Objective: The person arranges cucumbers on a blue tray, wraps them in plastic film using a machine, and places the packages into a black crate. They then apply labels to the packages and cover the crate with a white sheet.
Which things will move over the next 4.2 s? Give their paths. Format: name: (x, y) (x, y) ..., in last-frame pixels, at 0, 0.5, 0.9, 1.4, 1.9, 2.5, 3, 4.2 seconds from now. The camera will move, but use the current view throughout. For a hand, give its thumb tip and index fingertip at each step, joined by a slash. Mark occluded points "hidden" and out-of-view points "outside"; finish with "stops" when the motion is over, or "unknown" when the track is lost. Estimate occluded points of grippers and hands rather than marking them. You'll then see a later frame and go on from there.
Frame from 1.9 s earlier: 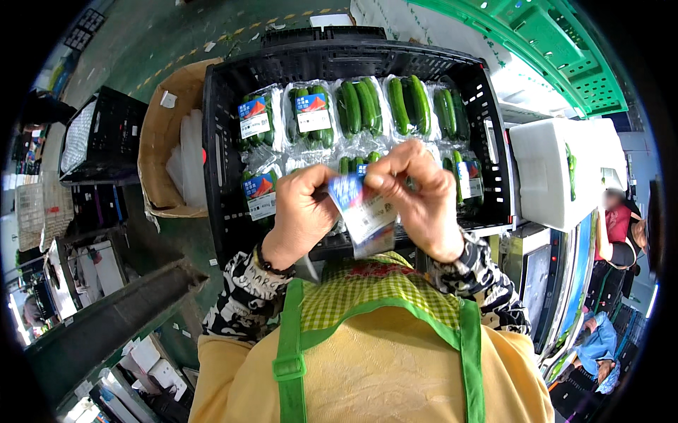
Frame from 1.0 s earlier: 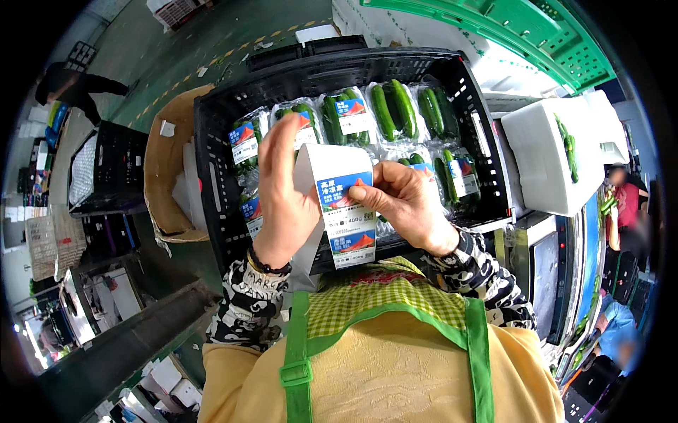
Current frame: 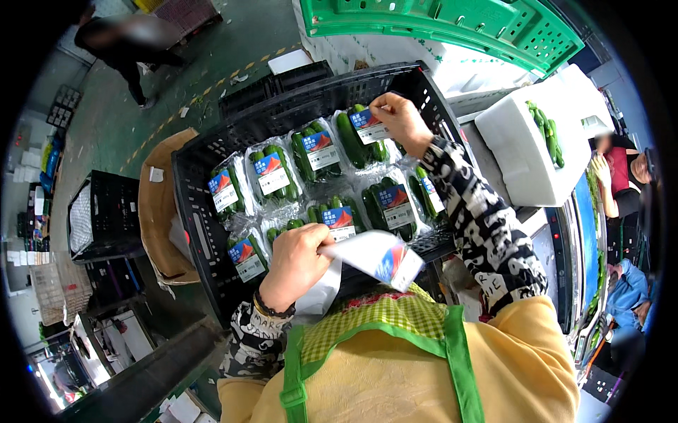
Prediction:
strip of label backing paper: (366, 257) (361, 257) (375, 209) (404, 259) (421, 261) (400, 250) (348, 266) (604, 351)
blue and white product label: (369, 125) (362, 141) (365, 138) stops
blue and white product label: (396, 266) (394, 271) (383, 220) (398, 226) (410, 234) (409, 117) (397, 126) (408, 122)
left hand: (332, 248)/(324, 245) (332, 248)/(329, 247) (353, 181)/(340, 194) (400, 200)/(402, 176) (415, 218)/(411, 200) (360, 241)/(358, 239) (319, 256)/(330, 245) (455, 342)/(479, 324)
right hand: (370, 111)/(370, 111) (357, 125)/(368, 96) (361, 125)/(361, 113) (411, 217)/(406, 200) (430, 219)/(425, 209) (411, 103)/(409, 98) (398, 118)/(396, 103) unknown

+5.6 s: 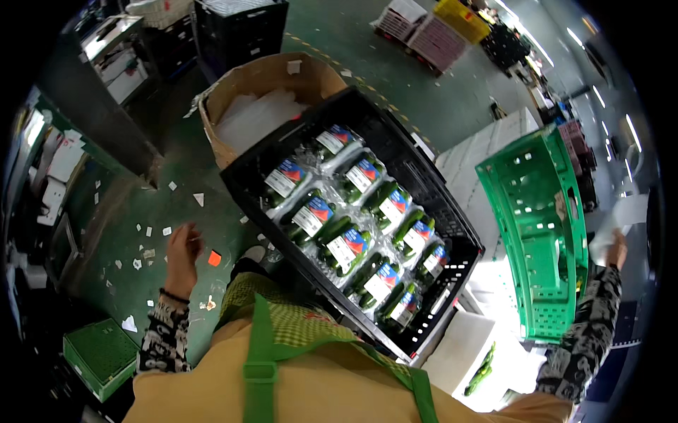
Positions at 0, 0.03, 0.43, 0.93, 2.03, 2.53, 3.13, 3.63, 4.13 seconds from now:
strip of label backing paper: (620, 220) (621, 221) (572, 218) hidden hidden hidden hidden hidden hidden
white foam sheet: (254, 118) (254, 118) (254, 118) (260, 121) (259, 93) (343, 156) (363, 242) (348, 234) (352, 227)
left hand: (196, 218)/(203, 215) (193, 229)/(200, 226) (184, 185)/(185, 194) (240, 121)/(237, 124) (265, 98)/(266, 98) (387, 191)/(398, 200) (367, 212)/(375, 191) (344, 183)/(339, 163) (351, 162)/(348, 157)
right hand: (604, 238)/(601, 235) (609, 232)/(605, 230) (568, 237)/(570, 235) (426, 289)/(443, 286) (380, 293)/(391, 282) (351, 288)/(388, 287) (392, 279)/(401, 292) (407, 259)/(413, 243) (410, 255)/(410, 250)

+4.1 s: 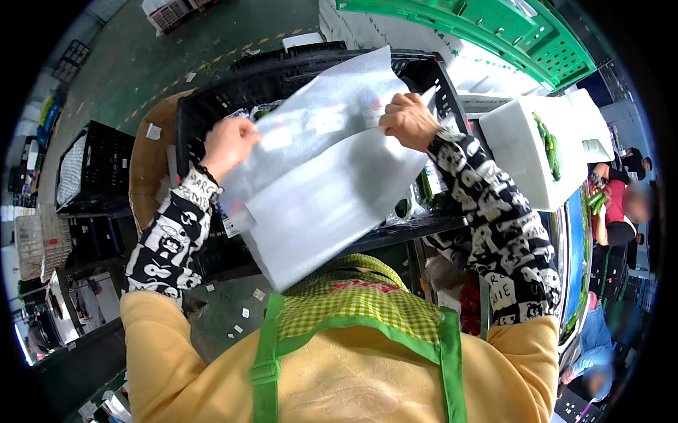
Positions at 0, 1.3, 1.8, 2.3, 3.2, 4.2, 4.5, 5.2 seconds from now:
white foam sheet: (323, 169) (306, 150) (326, 142) (361, 176) (347, 174) (328, 179) (318, 183) (343, 167)
left hand: (256, 135)/(250, 134) (221, 34)/(216, 34) (174, 138)/(171, 140) (238, 252)/(224, 251) (294, 97)/(294, 100) (242, 112)/(225, 126) (255, 111)/(247, 113) (278, 260)/(292, 234)
right hand: (389, 131)/(385, 127) (414, 216)/(405, 220) (467, 90)/(462, 87) (427, 101)/(432, 105) (444, 202)/(453, 191) (438, 201)/(444, 198) (432, 210)/(436, 207) (423, 268)/(417, 223)

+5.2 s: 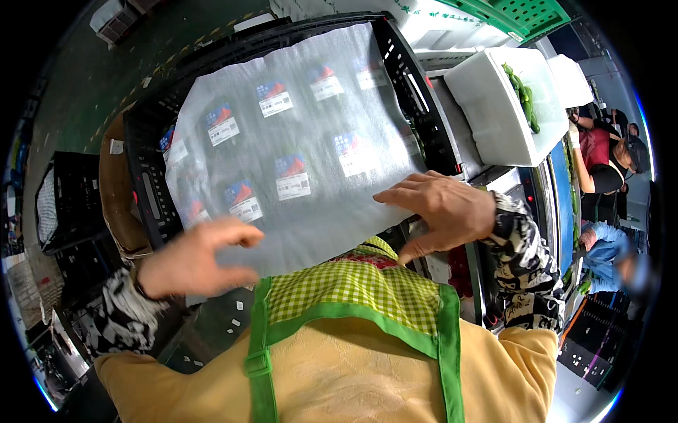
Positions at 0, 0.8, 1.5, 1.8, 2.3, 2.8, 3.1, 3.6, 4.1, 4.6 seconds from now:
white foam sheet: (291, 148) (270, 151) (291, 143) (283, 132) (279, 143) (280, 156) (283, 158) (282, 140) (291, 109) (324, 106)
left hand: (241, 262)/(250, 232) (248, 249)/(240, 243) (192, 111)/(191, 116) (169, 112)/(165, 115) (196, 113)/(186, 98) (235, 120)/(203, 101) (232, 118)/(199, 103) (272, 264)/(283, 242) (250, 244)/(245, 242) (240, 193)/(231, 199)
right hand: (400, 245)/(387, 195) (380, 183)/(384, 188) (352, 49)/(361, 46) (364, 31)/(367, 32) (345, 61)/(346, 50) (303, 74)/(304, 53) (306, 72)/(315, 50) (374, 211)/(390, 210) (321, 185)/(344, 187) (371, 158)/(383, 152)

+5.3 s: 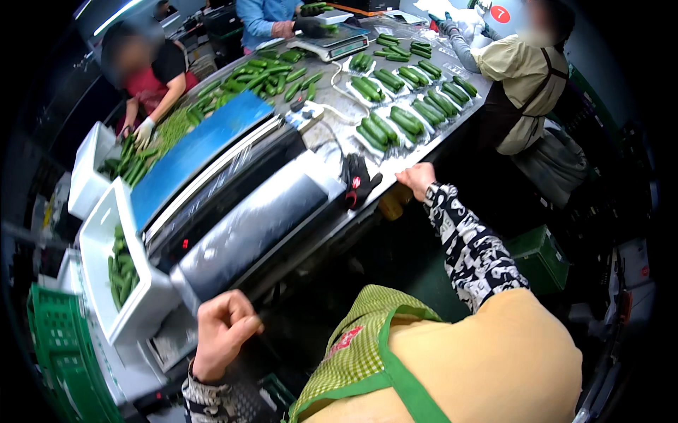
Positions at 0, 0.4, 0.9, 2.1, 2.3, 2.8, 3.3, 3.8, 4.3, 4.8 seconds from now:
white tray of cucumbers: (377, 132) (377, 132) (370, 140) (191, 171) (187, 160) (192, 163) (185, 157) (185, 157) (185, 157) (201, 169)
clear plastic wrap film: hidden hidden hidden (221, 182) (221, 182) (221, 182) (221, 182) (210, 190) (168, 125) (201, 170)
left hand: (254, 314)/(240, 326) (348, 110)/(334, 127) (368, 129)/(350, 134) (164, 167)/(164, 184) (159, 160)/(162, 162) (173, 157)/(179, 162) (156, 188)/(153, 184) (176, 222)/(174, 219) (124, 157)/(127, 153) (171, 174)/(173, 178)
right hand: (396, 173)/(397, 174) (378, 185)/(379, 182) (384, 176)/(392, 175) (222, 151)/(225, 145) (196, 129)/(200, 125) (192, 143)/(195, 145) (221, 127)/(215, 120) (253, 155)/(248, 154) (220, 85)/(215, 84) (220, 133)/(226, 139)

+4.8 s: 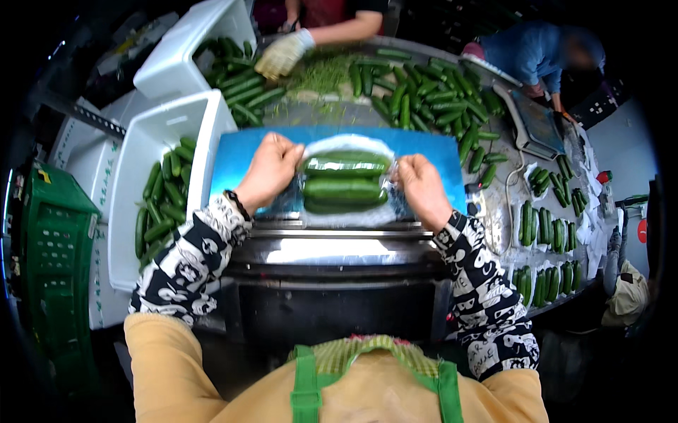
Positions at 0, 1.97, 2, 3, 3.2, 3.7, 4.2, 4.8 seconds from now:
white tray of cucumbers: (344, 182) (288, 374) (289, 380) (138, 400) (133, 370) (137, 365) (140, 360) (140, 360)
clear plastic wrap film: (344, 185) (288, 374) (288, 381) (136, 403) (132, 371) (138, 367) (141, 360) (141, 360)
left hand: (302, 149)/(300, 153) (305, 381)/(315, 369) (305, 385)/(317, 374) (115, 396)/(114, 379) (113, 366)/(114, 362) (115, 353)/(123, 349) (115, 358)/(118, 358) (326, 375)/(325, 372)
right hand: (400, 161)/(398, 169) (300, 338)/(311, 327) (296, 347)/(308, 336) outside/(177, 392) outside/(188, 402) (263, 394)/(267, 390) (314, 379)/(313, 373) (343, 377)/(328, 366)

